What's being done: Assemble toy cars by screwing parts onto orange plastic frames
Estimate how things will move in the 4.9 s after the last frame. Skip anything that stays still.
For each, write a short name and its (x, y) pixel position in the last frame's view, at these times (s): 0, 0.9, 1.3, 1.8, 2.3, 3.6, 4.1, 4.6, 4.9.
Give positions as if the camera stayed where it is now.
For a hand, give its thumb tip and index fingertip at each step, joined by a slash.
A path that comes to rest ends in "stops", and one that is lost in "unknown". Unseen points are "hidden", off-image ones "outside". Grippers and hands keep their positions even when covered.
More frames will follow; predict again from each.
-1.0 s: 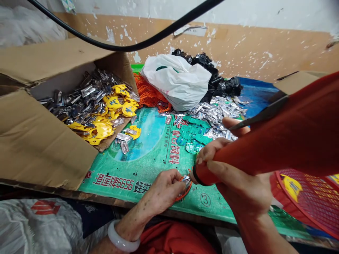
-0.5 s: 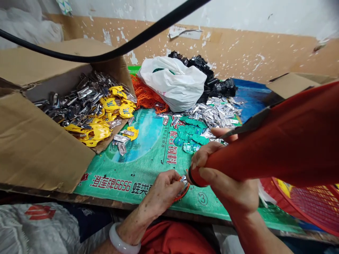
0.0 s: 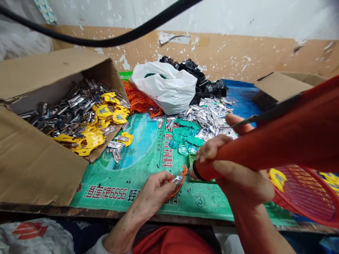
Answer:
red electric screwdriver: (275, 140) (242, 137) (241, 136) (291, 125) (239, 148) (216, 167) (211, 167) (209, 167) (213, 167)
orange toy car frame with chrome part: (179, 181) (173, 177) (180, 187) (175, 186) (166, 173) (169, 180) stops
left hand: (181, 181)/(178, 188) (168, 181)/(167, 173) (175, 194)/(174, 197) (170, 199)/(177, 199) (162, 176)/(167, 171) (172, 184)/(172, 197) (173, 186)/(173, 196) (172, 189)/(174, 191) (172, 189)/(172, 197)
right hand: (210, 159)/(227, 120) (199, 152)/(206, 156) (200, 152)/(205, 155) (226, 144)/(235, 136) (231, 144)/(245, 105) (196, 174)/(210, 129) (192, 174)/(206, 130) stops

